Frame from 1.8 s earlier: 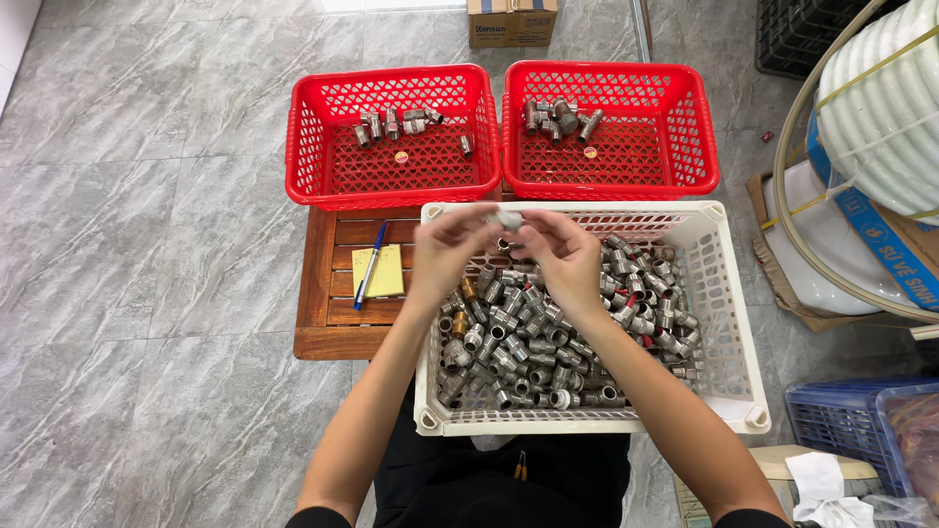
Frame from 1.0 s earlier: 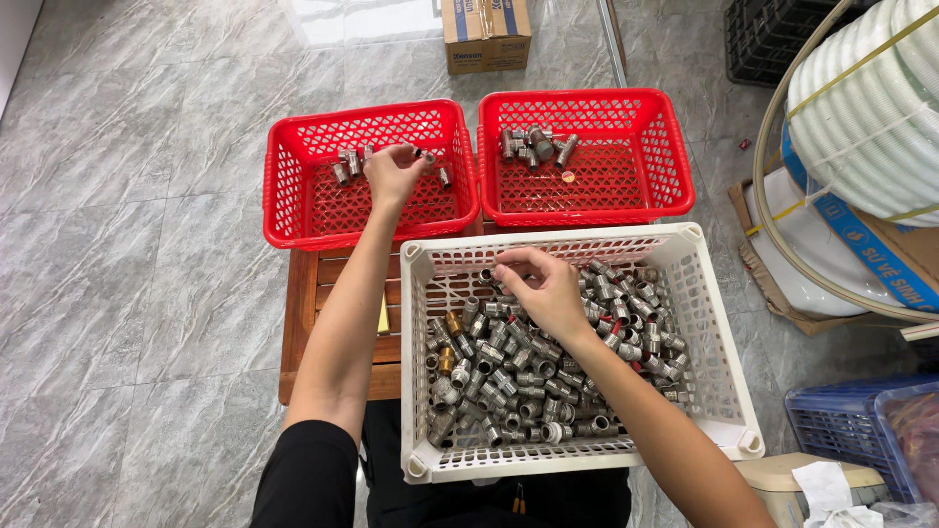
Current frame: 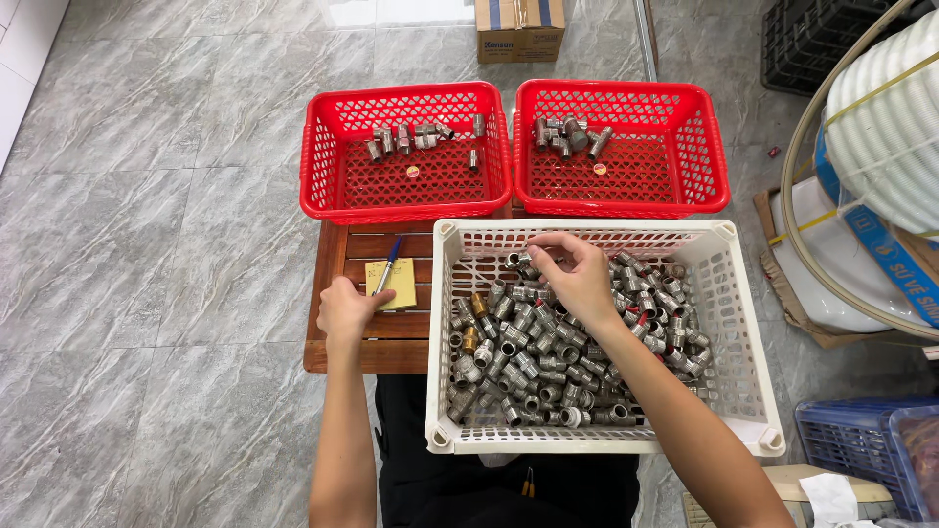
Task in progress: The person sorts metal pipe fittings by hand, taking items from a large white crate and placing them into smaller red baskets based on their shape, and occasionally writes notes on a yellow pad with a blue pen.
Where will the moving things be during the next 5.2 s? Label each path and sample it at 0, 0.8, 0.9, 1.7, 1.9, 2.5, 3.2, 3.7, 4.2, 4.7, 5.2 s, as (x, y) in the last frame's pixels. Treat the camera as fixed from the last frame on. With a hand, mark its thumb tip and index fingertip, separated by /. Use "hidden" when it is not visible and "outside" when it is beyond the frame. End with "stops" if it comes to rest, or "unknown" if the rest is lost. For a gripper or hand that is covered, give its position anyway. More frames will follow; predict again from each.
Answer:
yellow notepad: (390, 283) (388, 288) (382, 289) (505, 298) (516, 303) (498, 280) (497, 282) (498, 282) (498, 283) (500, 290) (370, 275)
blue and white pen: (386, 271) (382, 282) (378, 279) (511, 275) (520, 273) (566, 298) (555, 309) (553, 309) (553, 305) (506, 287) (360, 273)
left hand: (389, 297)/(354, 294) (394, 298)/(372, 295) (387, 298)/(369, 288) (509, 308)/(501, 277) (520, 321)/(514, 278) (508, 285)/(500, 259) (508, 288)/(500, 258) (508, 290)/(501, 259) (508, 289)/(502, 261) (519, 299)/(512, 275) (381, 275)/(362, 263)
right hand: (534, 252)/(532, 243) (526, 257)/(524, 247) (526, 258)/(523, 249) (532, 249)/(514, 244) (541, 246)/(530, 238) (511, 269)/(518, 265) (509, 274)/(519, 275) (508, 272)/(516, 278) (509, 270)/(514, 270) (520, 261)/(502, 235) (528, 250)/(523, 237)

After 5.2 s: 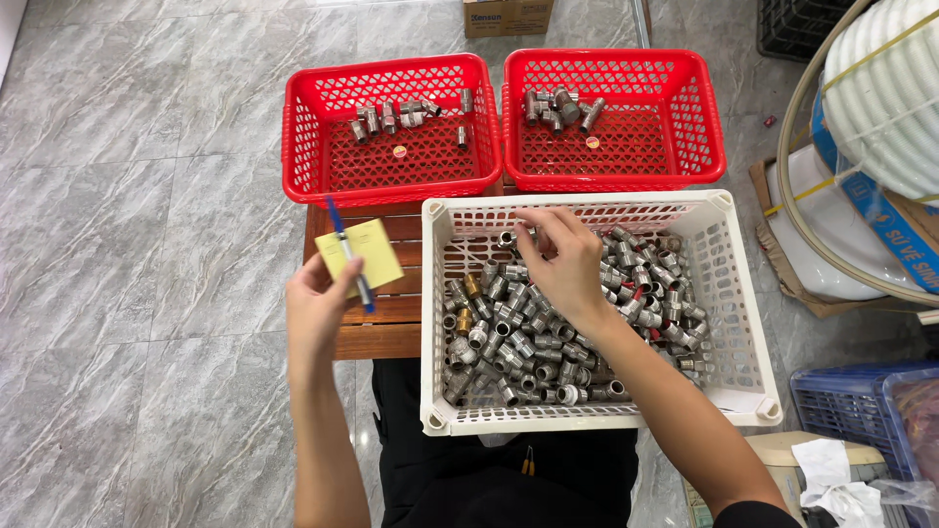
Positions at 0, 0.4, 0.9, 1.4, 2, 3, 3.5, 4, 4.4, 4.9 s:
yellow notepad: (359, 257) (381, 265) stops
blue and white pen: (349, 255) (372, 259) stops
metal fitting with white tape: (462, 349) (462, 349) (462, 349) (462, 349) (461, 352) (510, 221) (504, 217) (503, 218) (510, 223) (507, 225)
left hand: (371, 257)/(352, 246) (375, 258)/(360, 255) (375, 262)/(353, 258) (458, 254)/(454, 245) (458, 258)/(464, 251) (502, 237)/(501, 212) (503, 232)/(492, 202) (498, 228)/(492, 201) (497, 231)/(504, 206) (492, 222)/(494, 213)
right hand: (522, 226)/(516, 213) (526, 228)/(520, 220) (525, 233)/(518, 227) (467, 298)/(473, 292) (460, 369)/(452, 334) (505, 243)/(515, 204) (504, 236)/(515, 198) (501, 240)/(512, 203) (503, 239)/(513, 206) (501, 239)/(514, 212)

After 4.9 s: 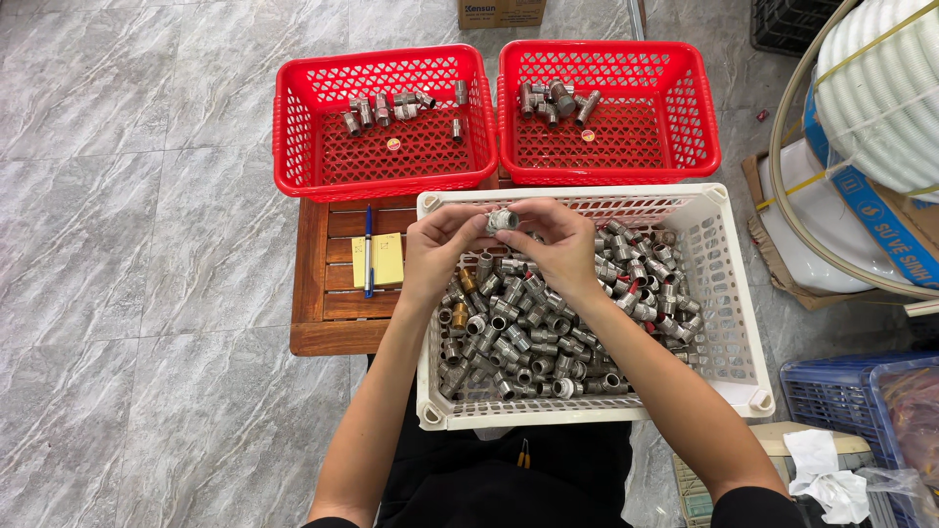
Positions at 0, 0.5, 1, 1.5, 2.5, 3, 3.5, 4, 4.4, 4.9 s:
yellow notepad: (377, 260) (377, 260) (377, 260) (377, 260) (377, 260) (377, 260) (381, 255) (354, 232) (431, 219) (502, 237)
blue and white pen: (368, 254) (368, 254) (368, 254) (368, 254) (368, 254) (368, 254) (372, 247) (363, 222) (437, 210) (511, 234)
metal fitting with white tape: (502, 220) (505, 220) (499, 231) (484, 202) (448, 100) stops
left hand: (486, 217)/(488, 208) (501, 236)/(497, 211) (496, 235)/(504, 203) (487, 213)/(477, 185) (378, 131)/(376, 123) (383, 267)/(347, 265) (387, 271)/(356, 264) (365, 242)/(336, 235) (447, 231)/(420, 216) (517, 249)/(505, 223)
right hand: (496, 235)/(508, 207) (504, 233)/(518, 207) (491, 243)/(501, 214) (503, 227)/(505, 198) (516, 218)/(509, 213) (509, 223)/(503, 219) (509, 224)/(503, 220) (496, 231)/(492, 226) (503, 225)/(493, 197) (537, 204)/(522, 195)

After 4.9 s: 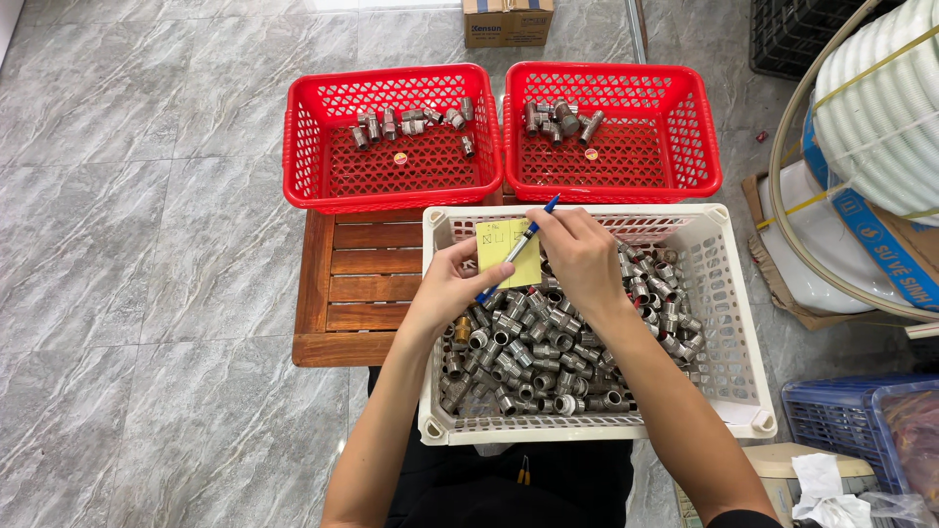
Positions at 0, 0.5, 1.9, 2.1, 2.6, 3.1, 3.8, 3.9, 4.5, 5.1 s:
yellow notepad: (508, 254) (506, 252) (504, 249) (506, 250) (503, 262) (500, 270) (355, 262) (361, 263) stops
blue and white pen: (516, 251) (594, 260) (551, 282) (552, 281) (527, 268) (504, 271) (348, 265) (353, 264) (357, 259) (356, 271)
left hand: (522, 266)/(510, 239) (503, 255)/(502, 237) (504, 257)/(503, 238) (504, 258)/(503, 240) (506, 257)/(512, 246) (520, 269)/(519, 260) (357, 257)/(346, 255) (360, 258)/(338, 255) (361, 264)/(331, 255) (439, 291)/(461, 275)
right hand: (541, 221)/(527, 212) (544, 223)/(550, 217) (508, 247)/(523, 254) (512, 247)/(527, 255) (522, 231)/(517, 203) (525, 236)/(507, 206) (537, 230)/(527, 213) (535, 229)/(525, 215) (511, 244)/(503, 239) (449, 296)/(463, 280)

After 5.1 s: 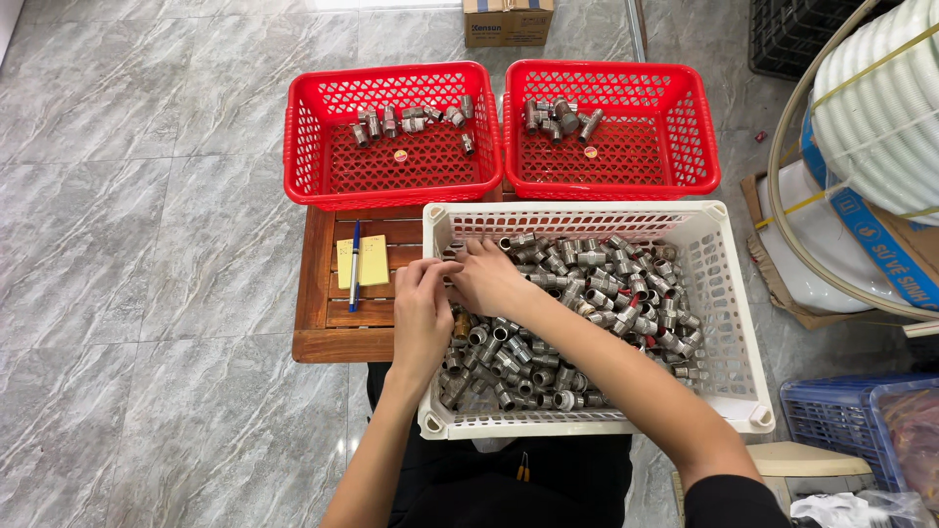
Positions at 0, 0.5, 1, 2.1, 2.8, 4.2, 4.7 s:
metal tee pipe fitting: hidden hidden (468, 266) (504, 212) stops
left hand: (438, 286)/(460, 270) (434, 284)/(459, 271) (440, 263)/(443, 243) (495, 213)/(492, 190) (515, 234)/(493, 208) (486, 223)/(484, 194) (490, 213)/(492, 195)
right hand: (447, 292)/(462, 276) (447, 296)/(462, 285) (466, 275)/(472, 266) (512, 227)/(517, 195) (502, 237)/(512, 208) (508, 227)/(520, 197) (527, 212)/(527, 209)

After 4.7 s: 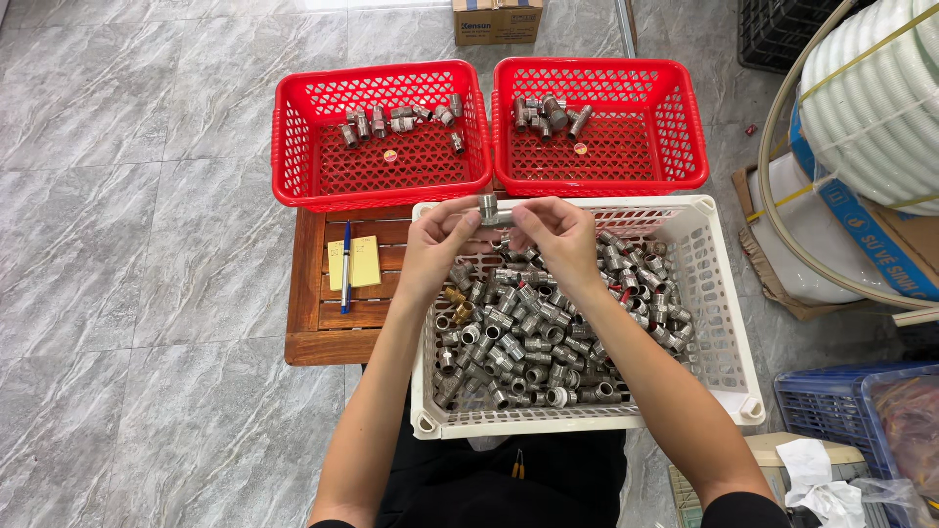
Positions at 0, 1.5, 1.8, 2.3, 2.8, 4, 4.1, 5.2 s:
yellow notepad: (354, 263) (354, 263) (354, 263) (352, 261) (330, 249) (465, 256) stops
blue and white pen: (346, 267) (346, 267) (346, 267) (343, 266) (313, 253) (561, 261) (553, 258) (526, 277)
metal tee pipe fitting: (491, 213) (519, 138) stops
left hand: (478, 214)/(481, 196) (409, 224)/(410, 215) (357, 257)/(305, 268) (369, 272)/(333, 277) (351, 246)/(327, 242) (477, 254)/(466, 243) (473, 251)/(464, 240) (484, 256)/(470, 236)
right hand: (514, 212)/(515, 209) (553, 121)/(547, 113) (552, 172)/(546, 162) (537, 197)/(533, 188) (499, 222)/(490, 212) (509, 224)/(522, 215) (500, 237)/(504, 233) (480, 247)/(497, 251)

